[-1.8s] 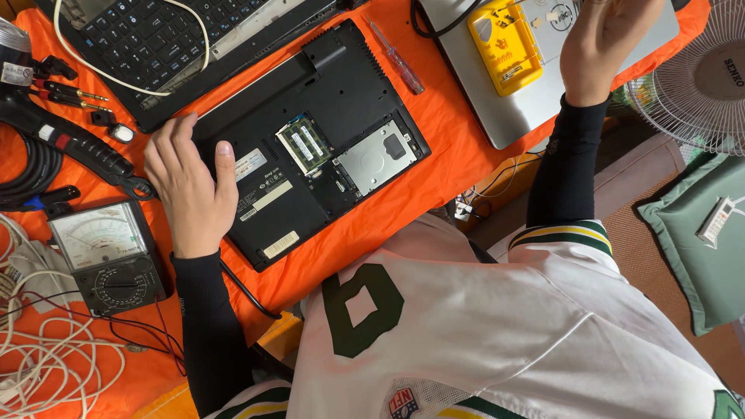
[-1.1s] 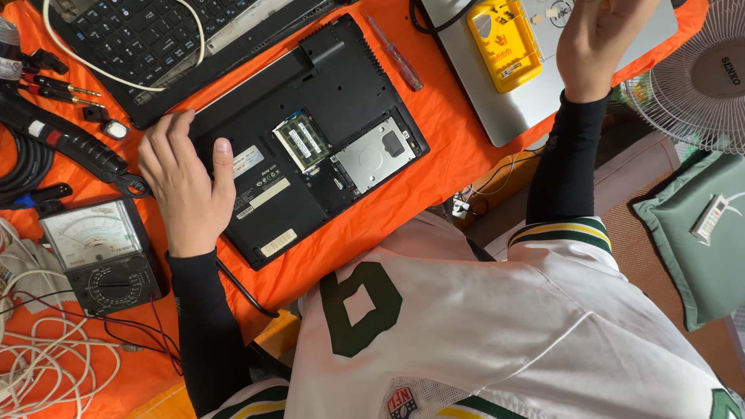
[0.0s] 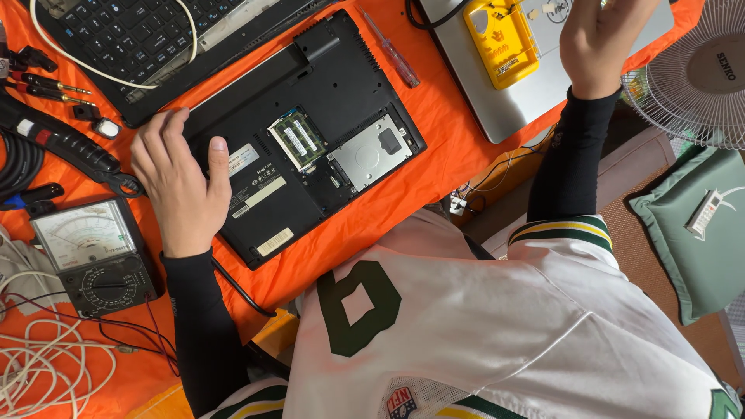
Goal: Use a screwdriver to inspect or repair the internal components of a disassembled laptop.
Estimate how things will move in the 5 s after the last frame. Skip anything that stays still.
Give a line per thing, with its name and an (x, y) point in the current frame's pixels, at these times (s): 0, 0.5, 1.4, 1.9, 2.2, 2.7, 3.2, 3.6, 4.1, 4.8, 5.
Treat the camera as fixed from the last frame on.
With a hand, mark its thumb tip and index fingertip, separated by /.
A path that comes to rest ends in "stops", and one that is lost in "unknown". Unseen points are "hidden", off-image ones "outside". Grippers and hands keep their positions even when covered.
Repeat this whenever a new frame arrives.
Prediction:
left hand: (221, 141)/(186, 119) (220, 142)/(186, 120) (228, 148)/(187, 117) (380, 102)/(354, 55) (370, 96)/(346, 48) (367, 95)/(347, 45) (368, 94)/(347, 44) (370, 95)/(348, 46) (378, 96)/(358, 48) (377, 106)/(356, 57) (376, 107)/(356, 56)

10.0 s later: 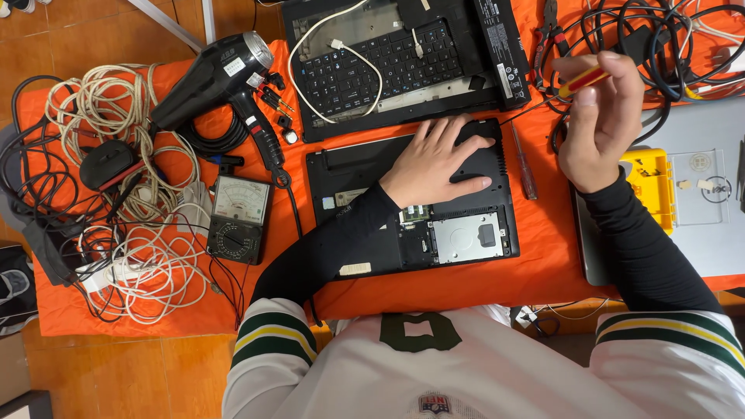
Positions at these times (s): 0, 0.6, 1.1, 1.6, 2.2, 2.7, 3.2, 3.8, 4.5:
right hand: (576, 93)/(601, 60) (575, 92)/(592, 61) (579, 89)/(596, 57) (560, 100)/(583, 74) (565, 97)/(586, 72) (561, 95)/(586, 71) (564, 95)/(591, 67) (574, 91)/(594, 57) (575, 90)/(592, 59)

